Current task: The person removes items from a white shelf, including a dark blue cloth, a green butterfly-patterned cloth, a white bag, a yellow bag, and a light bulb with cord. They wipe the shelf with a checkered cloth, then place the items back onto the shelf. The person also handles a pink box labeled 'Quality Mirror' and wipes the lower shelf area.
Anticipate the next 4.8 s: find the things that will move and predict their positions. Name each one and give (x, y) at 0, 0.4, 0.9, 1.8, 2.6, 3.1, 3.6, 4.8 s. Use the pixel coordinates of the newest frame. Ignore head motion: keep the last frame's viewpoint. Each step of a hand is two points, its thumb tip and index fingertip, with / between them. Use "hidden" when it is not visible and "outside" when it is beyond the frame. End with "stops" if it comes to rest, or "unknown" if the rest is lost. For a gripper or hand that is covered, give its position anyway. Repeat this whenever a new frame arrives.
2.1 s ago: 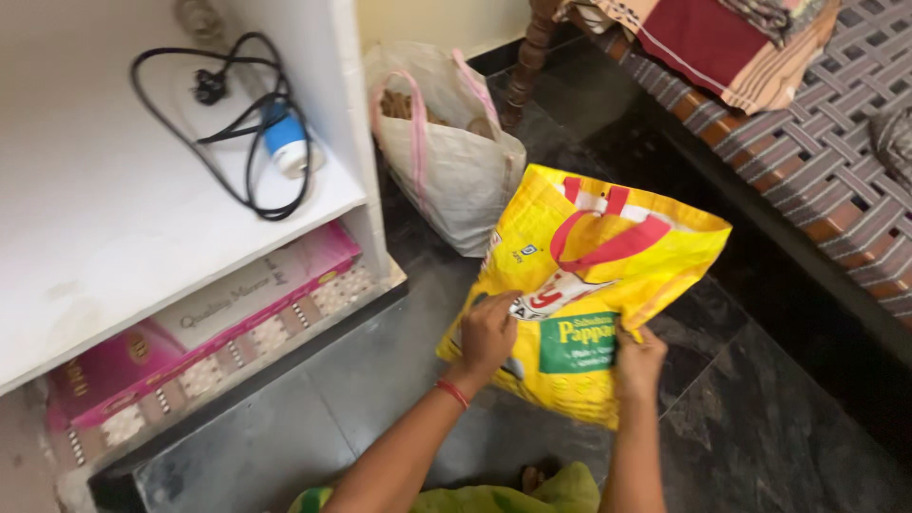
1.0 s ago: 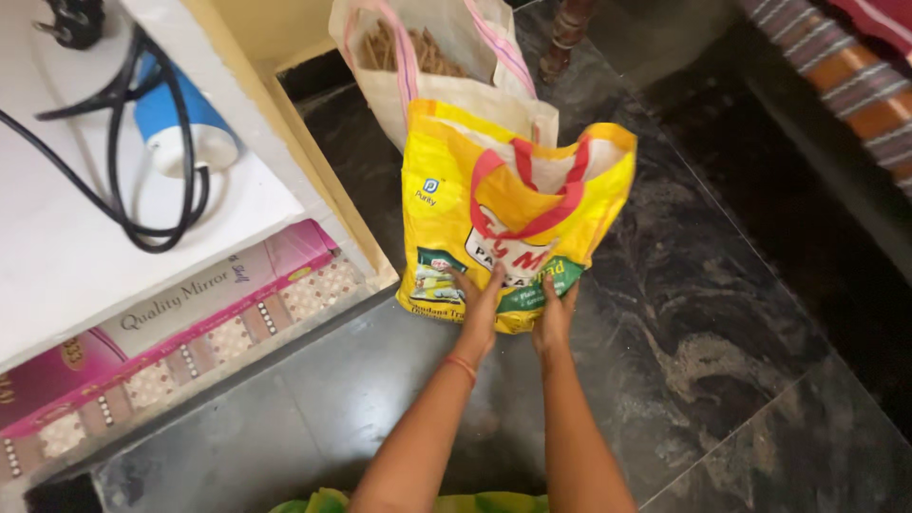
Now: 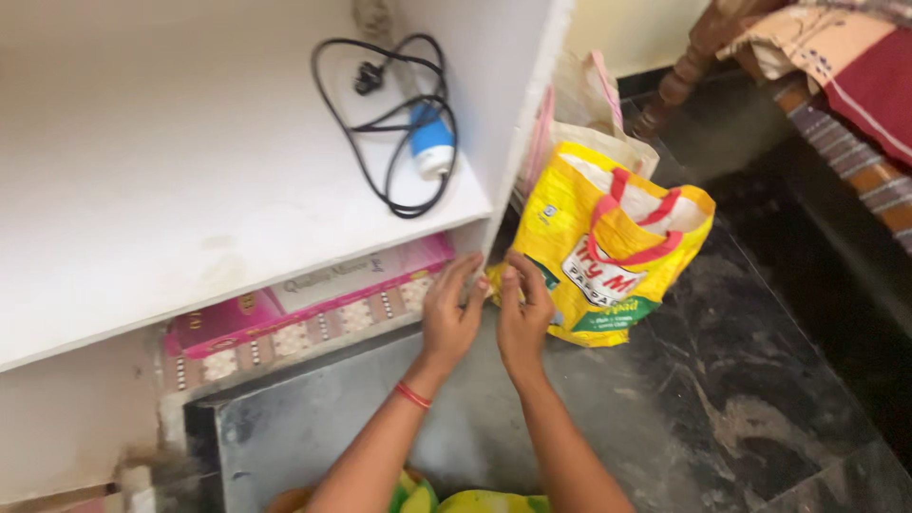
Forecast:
blue-handled immersion heater with black cord: (416, 107) (416, 107) (402, 94) (437, 259) (680, 337) (650, 351) (641, 331) (682, 325)
left hand: (481, 284)/(475, 262) (348, 157)/(299, 136) (374, 162)/(343, 139) (417, 291)/(376, 268) (681, 369)/(644, 298) (625, 385)/(594, 346) (621, 371)/(592, 337) outside
right hand: (509, 272)/(511, 259) (402, 140)/(427, 104) (402, 110)/(447, 91) (473, 302)/(496, 267) (654, 386)/(671, 350) (632, 374)/(632, 370) (622, 358)/(624, 353) outside

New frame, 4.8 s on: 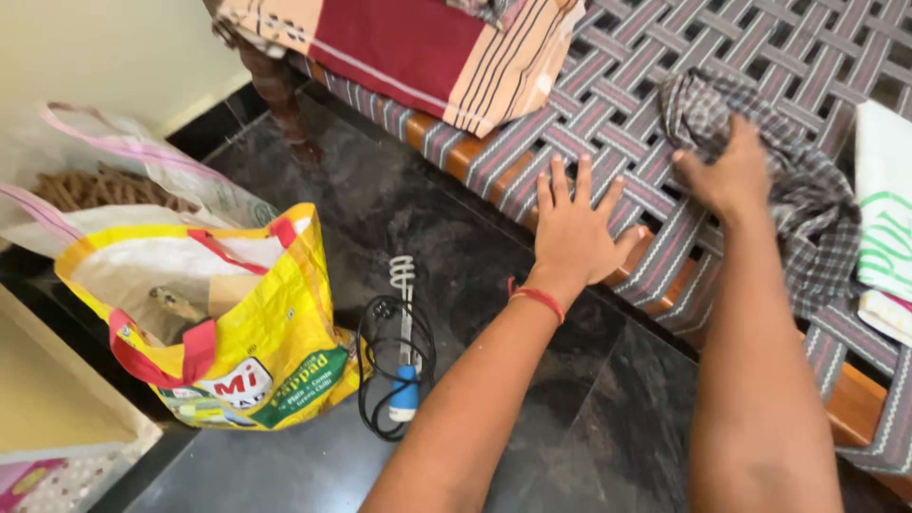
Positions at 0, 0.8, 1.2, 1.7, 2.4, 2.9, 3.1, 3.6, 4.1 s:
gray checkered cloth: (777, 185) (534, 283) (65, 487) outside outside outside outside outside outside
left hand: (642, 228)/(620, 174) (436, 270)/(436, 251) outside outside outside outside outside outside outside
right hand: (683, 159)/(736, 122) (453, 356)/(447, 316) (208, 432)/(195, 342) outside outside outside outside unknown

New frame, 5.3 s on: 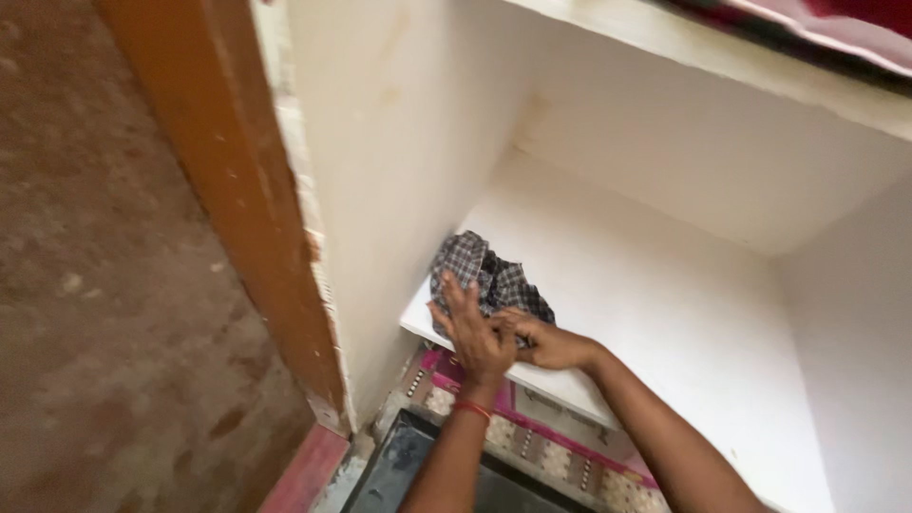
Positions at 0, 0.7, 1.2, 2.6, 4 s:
gray checkered cloth: (487, 282) (752, 343) (613, 258) (627, 398) (576, 352)
left hand: (510, 315)/(471, 275) (617, 328)/(577, 288) (650, 352)/(604, 308) (580, 349)/(560, 308) (519, 298)/(488, 266)
right hand: (514, 356)/(484, 326) (800, 371)/(811, 357) (631, 301)/(609, 279) (673, 479)/(677, 437) (611, 417)/(582, 385)

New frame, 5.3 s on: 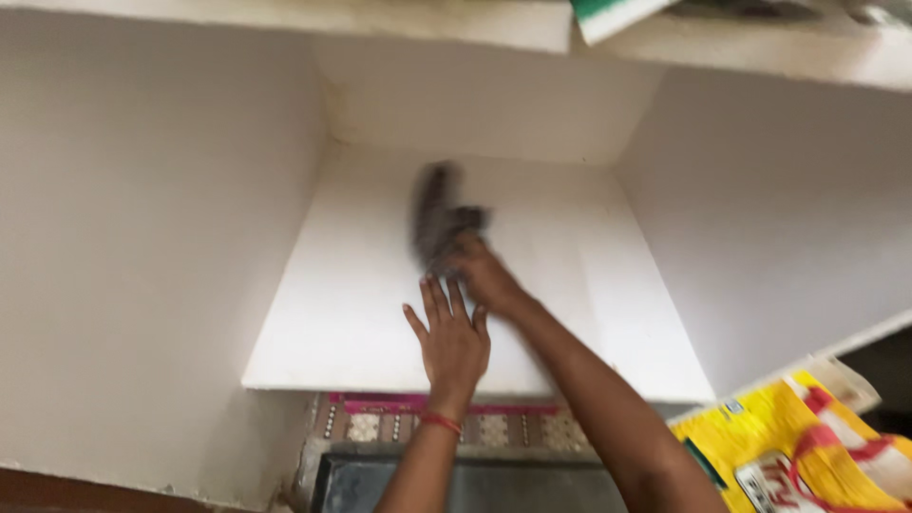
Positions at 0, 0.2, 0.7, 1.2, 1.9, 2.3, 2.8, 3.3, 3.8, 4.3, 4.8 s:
gray checkered cloth: (445, 221) (355, 263) (588, 175) (640, 311) (511, 328) (618, 239) (428, 340) (580, 305) (548, 213) (620, 235) (875, 175)
left hand: (479, 310)/(446, 284) (485, 312)/(446, 287) (495, 312)/(448, 284) (497, 332)/(457, 297) (322, 347)/(287, 310) (333, 346)/(275, 313) (349, 348)/(290, 304) (526, 314)/(486, 284) (542, 330)/(493, 299) (539, 330)/(489, 300) (537, 341)/(490, 305)
right hand: (469, 274)/(443, 264) (413, 271)/(397, 268) (610, 204)/(617, 202) (684, 382)/(674, 348) (577, 377)/(587, 340) (520, 276)/(521, 237) (502, 370)/(469, 346) (602, 369)/(583, 341) (583, 236)/(568, 222) (624, 270)/(632, 261) (892, 258)/outside

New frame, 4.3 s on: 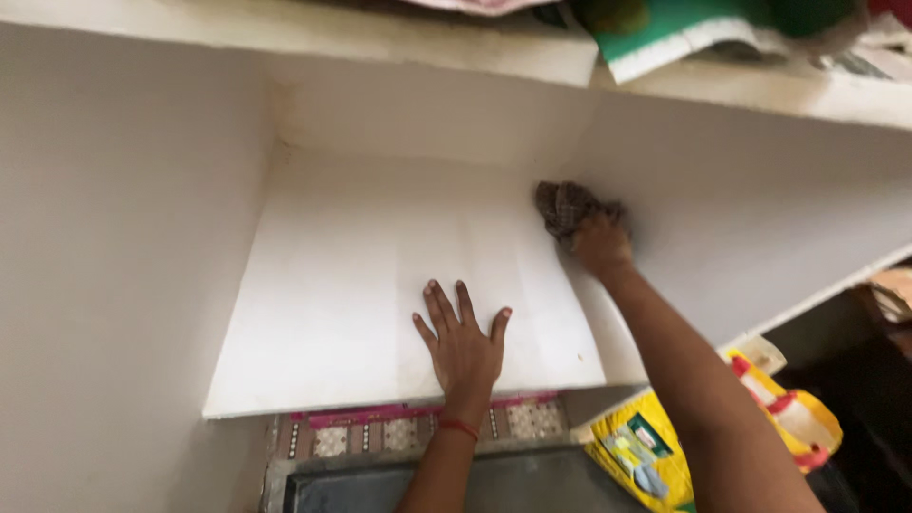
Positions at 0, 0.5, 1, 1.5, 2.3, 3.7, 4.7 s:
gray checkered cloth: (573, 211) (807, 155) (597, 302) (466, 273) (525, 183) (477, 207) (557, 265)
left hand: (505, 310)/(454, 284) (504, 320)/(455, 290) (497, 311)/(449, 283) (483, 302)/(434, 278) (387, 275)/(332, 257) (384, 276)/(318, 254) (322, 310)/(269, 296)
right hand: (579, 244)/(586, 235) (810, 217)/(828, 198) (638, 285)/(633, 267) (484, 317)/(465, 298) (579, 180)/(559, 155) (483, 236)/(485, 218) (568, 285)/(574, 266)

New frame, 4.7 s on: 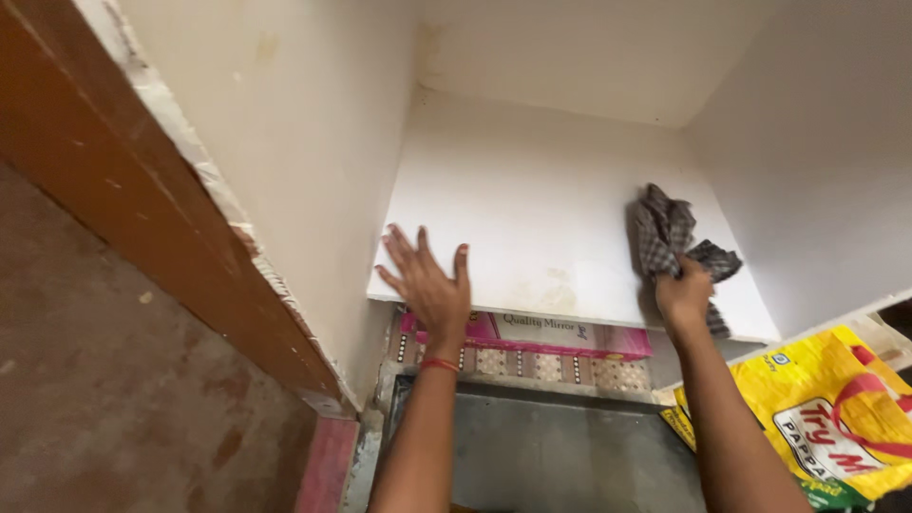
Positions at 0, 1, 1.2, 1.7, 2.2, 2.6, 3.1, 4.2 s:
yellow shopping bag with red handles: (819, 420) (819, 420) (819, 420) (819, 420) (819, 420) (819, 420) outside (905, 457)
gray checkered cloth: (675, 249) (625, 286) (693, 310) (653, 425) outside outside stops
left hand: (462, 245)/(417, 225) (515, 301)/(479, 254) (596, 350)/(572, 297) (591, 378)/(583, 337) (636, 419)/(604, 374) outside/(709, 453) (827, 505)/(757, 434) (756, 489)/(737, 451)
right hand: (667, 276)/(675, 260) (641, 342)/(632, 312) (665, 366)/(669, 343) (629, 464)/(633, 447) outside (781, 441)/(776, 441) (878, 471)/(881, 476) (800, 458)/(789, 447)

